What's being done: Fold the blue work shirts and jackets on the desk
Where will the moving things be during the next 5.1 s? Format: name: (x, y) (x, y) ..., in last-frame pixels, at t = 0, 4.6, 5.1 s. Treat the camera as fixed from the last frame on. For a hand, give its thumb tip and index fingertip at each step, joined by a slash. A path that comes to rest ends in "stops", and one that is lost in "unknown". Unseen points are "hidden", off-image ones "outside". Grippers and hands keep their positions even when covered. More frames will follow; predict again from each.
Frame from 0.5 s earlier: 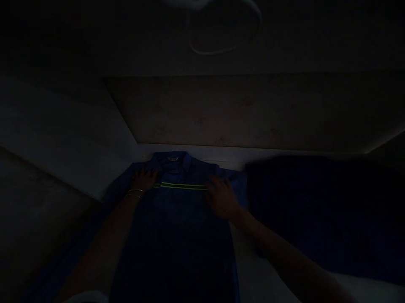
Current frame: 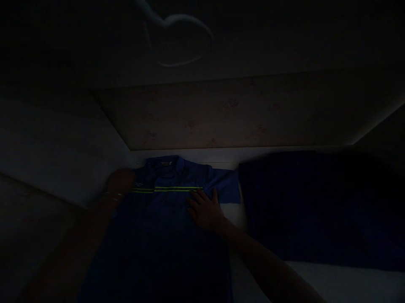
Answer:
blue polo shirt with thin green stripes: (166, 231) (213, 235) (213, 235)
navy work shirt with wide reflective band: (316, 210) (382, 289) (362, 293)
left hand: (131, 177)/(131, 176) (308, 254)/(300, 231) (210, 218)/(203, 209)
right hand: (188, 209)/(186, 198) outside outside

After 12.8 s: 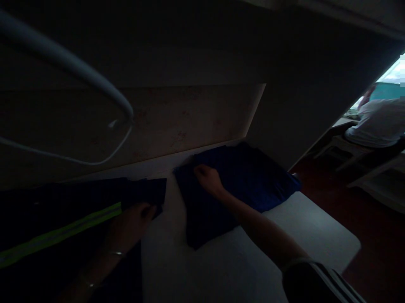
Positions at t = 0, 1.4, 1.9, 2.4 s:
dark blue work shirt with reflective band: (234, 187) (238, 195) (249, 219) (263, 250)
left hand: (152, 208)/(149, 210) (234, 241)/(238, 231) unknown
right hand: (195, 169)/(193, 170) (269, 168)/(267, 166) unknown

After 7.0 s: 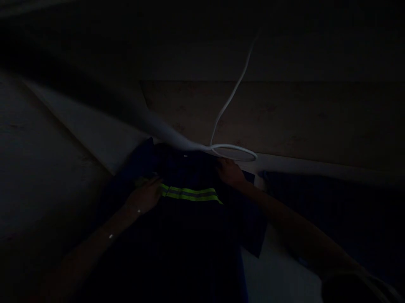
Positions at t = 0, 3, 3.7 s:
dark blue work shirt with reflective band: (177, 236) (164, 245) (169, 226)
left hand: (161, 191)/(164, 183) (56, 265)/(59, 252) (135, 166)/(134, 156)
right hand: (218, 168)/(218, 160) (214, 191)/(211, 183) (213, 190)/(211, 183)

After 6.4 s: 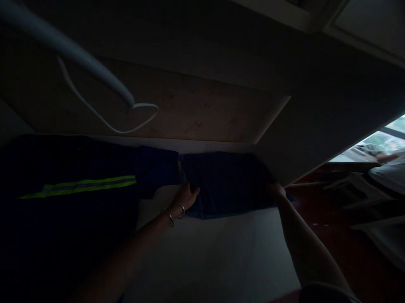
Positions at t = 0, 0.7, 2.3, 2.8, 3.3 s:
blue work shirt with two chest logos: (228, 183) (236, 193) (241, 230) (242, 241) (217, 284)
left hand: (199, 189)/(196, 188) (215, 245)/(216, 250) (200, 205)/(202, 204) (155, 182)/(152, 179) (143, 218)/(144, 207)
right hand: (266, 183)/(272, 183) (270, 174)/(270, 174) (256, 189)/(257, 185) (334, 197)/(313, 195) (256, 214)/(254, 205)

